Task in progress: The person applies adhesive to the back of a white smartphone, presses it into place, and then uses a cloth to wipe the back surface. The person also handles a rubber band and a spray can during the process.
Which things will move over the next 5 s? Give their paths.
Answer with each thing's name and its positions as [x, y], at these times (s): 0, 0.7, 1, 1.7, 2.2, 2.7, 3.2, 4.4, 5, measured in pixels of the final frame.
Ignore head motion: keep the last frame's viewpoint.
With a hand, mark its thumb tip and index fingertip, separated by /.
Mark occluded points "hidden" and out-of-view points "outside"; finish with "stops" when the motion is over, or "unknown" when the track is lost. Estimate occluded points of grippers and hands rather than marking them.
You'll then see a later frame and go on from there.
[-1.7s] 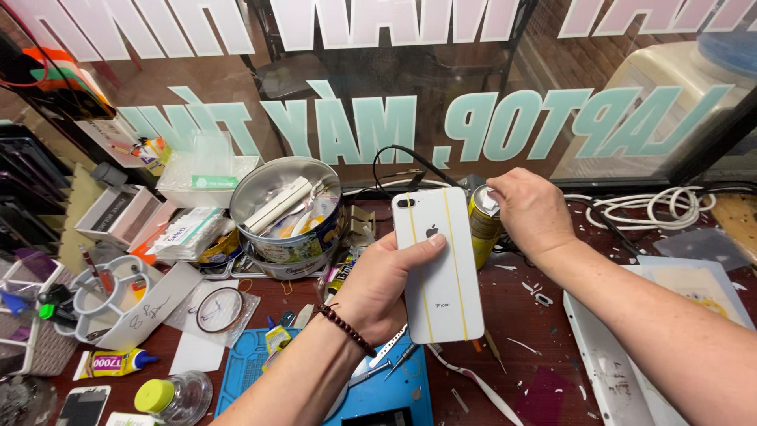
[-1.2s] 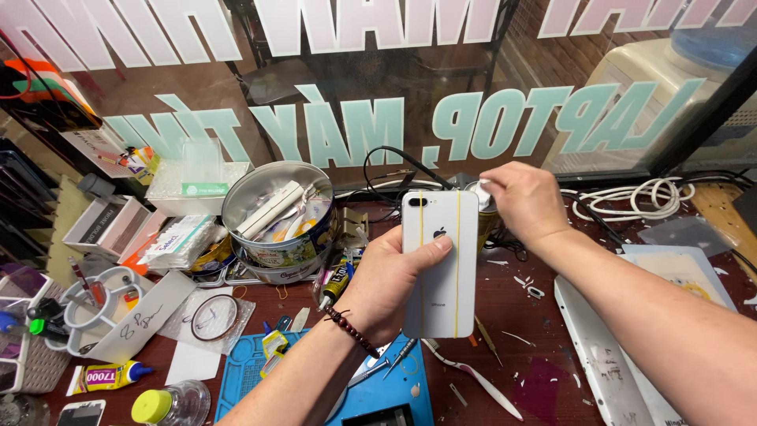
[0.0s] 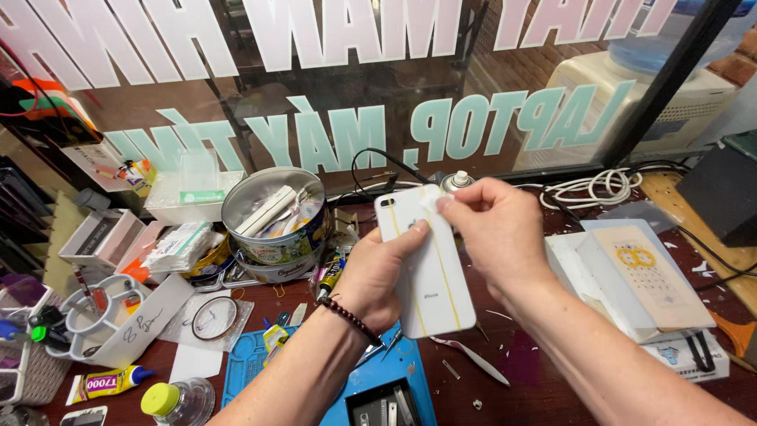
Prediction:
white iPhone with yellow rubber band: [425, 262] [384, 254] [383, 261] [394, 255] [399, 251] [388, 237] [373, 233] [379, 235] [431, 276]
small white wiping cloth: [432, 200] [482, 221] [456, 182] [447, 181] [399, 218] [422, 236] [437, 255] [456, 238] [464, 207]
left hand: [422, 223]/[428, 219] [372, 221]/[390, 221] [370, 226]/[384, 225] [378, 222]/[392, 225] [386, 221]/[397, 213] [373, 207]/[386, 203] [351, 205]/[367, 197] [358, 211]/[375, 205] [389, 211]/[472, 246]
right hand: [440, 205]/[443, 209] [494, 212]/[488, 210] [461, 173]/[459, 167] [454, 178]/[452, 176] [411, 215]/[411, 208] [427, 232]/[427, 231] [445, 237]/[441, 237] [458, 226]/[447, 237] [471, 217]/[470, 212]

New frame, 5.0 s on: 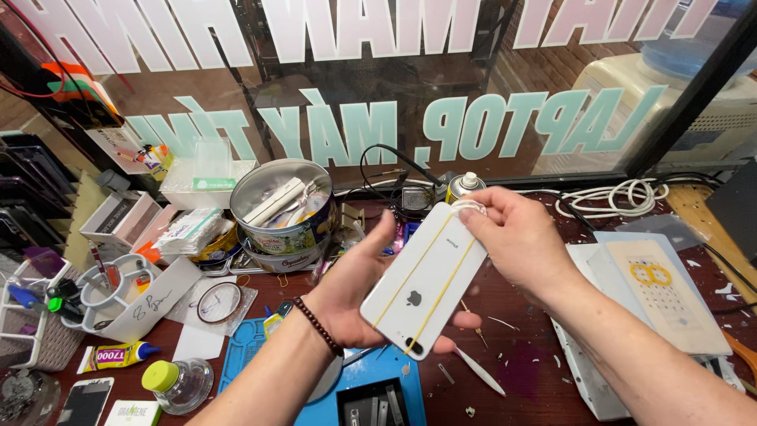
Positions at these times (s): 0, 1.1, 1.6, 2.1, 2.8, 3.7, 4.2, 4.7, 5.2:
white iPhone with yellow rubber band: [427, 278] [429, 276] [425, 265] [419, 264] [435, 273] [431, 282] [436, 288] [436, 299] [435, 295]
small white wiping cloth: [468, 208] [458, 206] [449, 217] [416, 272] [446, 186] [436, 206] [434, 217] [438, 223] [440, 224]
left hand: [386, 208]/[470, 251] [382, 214]/[464, 249] [399, 220]/[452, 237] [395, 220]/[445, 233] [437, 271]/[462, 246] [429, 301]/[460, 264] [432, 313]/[457, 268] stops
right hand: [475, 219]/[476, 214] [451, 211]/[456, 206] [433, 222]/[435, 214] [415, 267]/[416, 263] [459, 184]/[453, 183] [436, 203]/[438, 200] [440, 210]/[443, 211] [452, 219]/[448, 217] [453, 221]/[451, 221]

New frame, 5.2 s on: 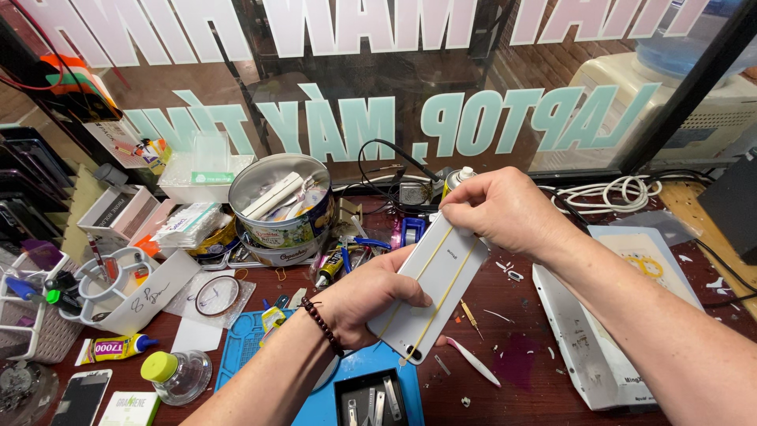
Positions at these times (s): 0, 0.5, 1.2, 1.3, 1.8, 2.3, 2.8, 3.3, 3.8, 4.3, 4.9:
white iPhone with yellow rubber band: [431, 285] [428, 274] [416, 257] [407, 254] [401, 251] [402, 237] [393, 247] [406, 244] [413, 258] [415, 249] [409, 236]
small white wiping cloth: [435, 217] [449, 214] [487, 198] [484, 190] [457, 177] [462, 163] [402, 245] [413, 225] [425, 200] [422, 200] [418, 236]
left hand: [424, 303]/[452, 260] [431, 263]/[443, 248] [417, 244]/[428, 232] [403, 239]/[416, 235] [394, 226]/[408, 227] [395, 216]/[406, 212] [388, 216]/[401, 217] [405, 213]/[421, 211] [412, 226]/[427, 225] [412, 218]/[426, 217] [401, 207]/[422, 210]
right hand: [448, 213]/[447, 214] [452, 205]/[448, 204] [487, 190]/[486, 196] [486, 183]/[483, 184] [463, 173]/[459, 170] [456, 162]/[457, 154] [404, 265]/[404, 259] [417, 240]/[417, 232] [435, 200]/[440, 198] [428, 197]/[434, 194] [421, 236]/[426, 231]

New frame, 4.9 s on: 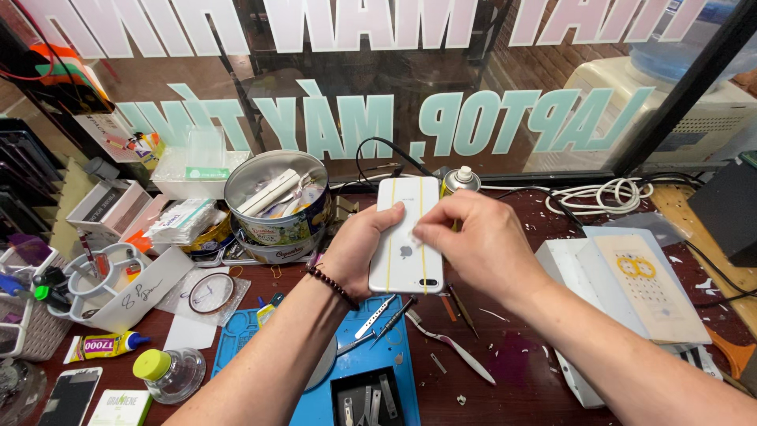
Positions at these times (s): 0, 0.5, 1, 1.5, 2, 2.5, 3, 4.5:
white iPhone with yellow rubber band: [407, 234] [394, 241] [390, 230] [383, 227] [395, 223] [405, 224] [396, 231] [399, 237]
small white wiping cloth: [416, 234] [407, 269] [432, 241] [432, 263] [425, 236] [438, 230] [456, 250] [457, 177]
left hand: [399, 205]/[420, 209] [385, 216]/[409, 220] [373, 209]/[397, 206] [368, 205]/[383, 199] [384, 201]/[399, 197] [393, 203]/[412, 199] [389, 206]/[405, 206] [403, 228]/[407, 222]
right hand: [420, 234]/[425, 230] [413, 261]/[416, 259] [436, 236]/[431, 238] [425, 241]/[429, 243] [427, 231]/[432, 233] [438, 227]/[443, 229] [455, 242]/[454, 241] [462, 174]/[455, 170]

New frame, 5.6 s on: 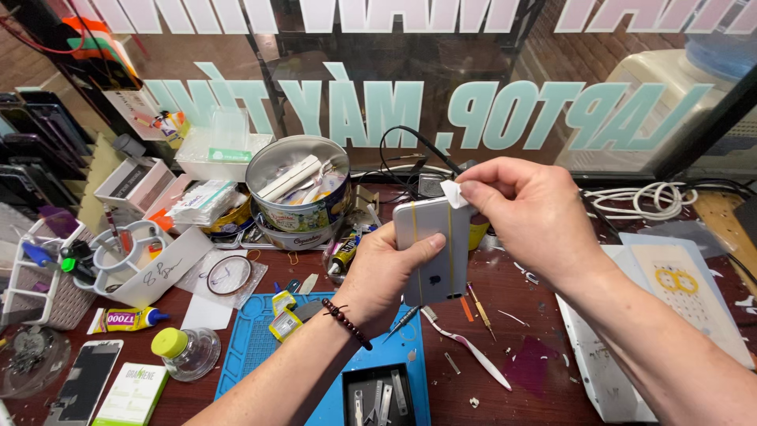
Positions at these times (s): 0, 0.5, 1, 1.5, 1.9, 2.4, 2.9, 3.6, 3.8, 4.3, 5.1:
white iPhone with yellow rubber band: [433, 251] [440, 246] [405, 218] [414, 213] [467, 257] [463, 245] [430, 209] [444, 191] [442, 193] [440, 186] [439, 225]
small white wiping cloth: [454, 193] [483, 189] [463, 237] [476, 237] [504, 198] [434, 259] [477, 214] [494, 256] [507, 287] [508, 248] [522, 269]
left hand: [439, 239]/[445, 227] [438, 227]/[449, 216] [386, 191]/[401, 184] [386, 193]/[402, 184] [372, 193]/[484, 241] [439, 214]/[487, 223] [392, 188]/[446, 190] [410, 173]/[446, 170] [406, 177]/[441, 173] [422, 185]/[436, 163] [411, 180]/[433, 177]
right hand: [467, 187]/[460, 182] [493, 170]/[482, 172] [470, 237]/[467, 233] [488, 226]/[485, 226] [515, 195]/[510, 191] [442, 256]/[443, 251] [483, 204]/[482, 198] [467, 220]/[466, 236] [462, 224]/[461, 239] [506, 186]/[473, 225] [477, 267]/[459, 284]

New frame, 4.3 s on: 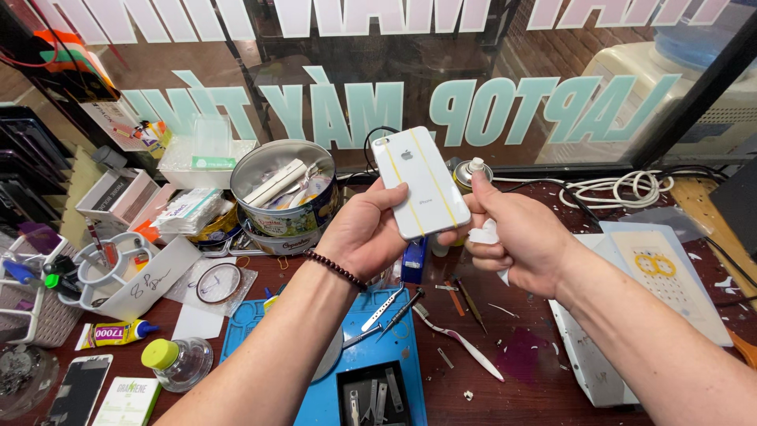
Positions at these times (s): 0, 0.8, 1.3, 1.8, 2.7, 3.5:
white iPhone with yellow rubber band: [420, 182] [420, 220] [425, 239] [441, 275] [424, 287] [425, 282]
small white wiping cloth: [487, 239] [504, 260] [512, 270] [446, 217] [464, 239] [437, 218]
left hand: [402, 182]/[416, 160] [391, 177]/[412, 173] [416, 193]/[424, 192] [446, 223]/[452, 219] [436, 238]/[440, 238] [440, 237]/[441, 233]
right hand: [483, 179]/[453, 219] [459, 259]/[443, 278] [490, 242]/[488, 247] [446, 196]/[444, 193] [453, 218]/[452, 225] [446, 221]/[444, 213]

